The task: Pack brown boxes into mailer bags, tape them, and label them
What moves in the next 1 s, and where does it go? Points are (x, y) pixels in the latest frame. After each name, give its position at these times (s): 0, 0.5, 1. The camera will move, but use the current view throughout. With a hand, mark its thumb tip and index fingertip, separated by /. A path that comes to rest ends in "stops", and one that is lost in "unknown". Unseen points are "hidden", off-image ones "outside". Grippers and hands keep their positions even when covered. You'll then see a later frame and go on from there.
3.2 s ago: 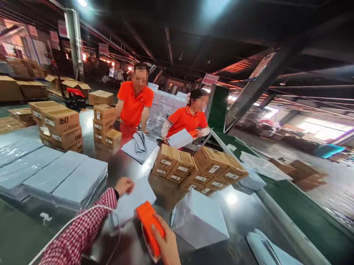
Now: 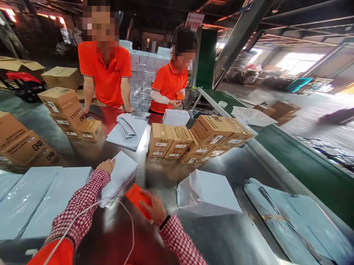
orange tape dispenser: (139, 202) (127, 193) hidden
left hand: (116, 160)/(110, 166) (115, 159)/(111, 165) (123, 173)/(119, 162)
right hand: (142, 203)/(140, 194) (127, 193)/(129, 191) unknown

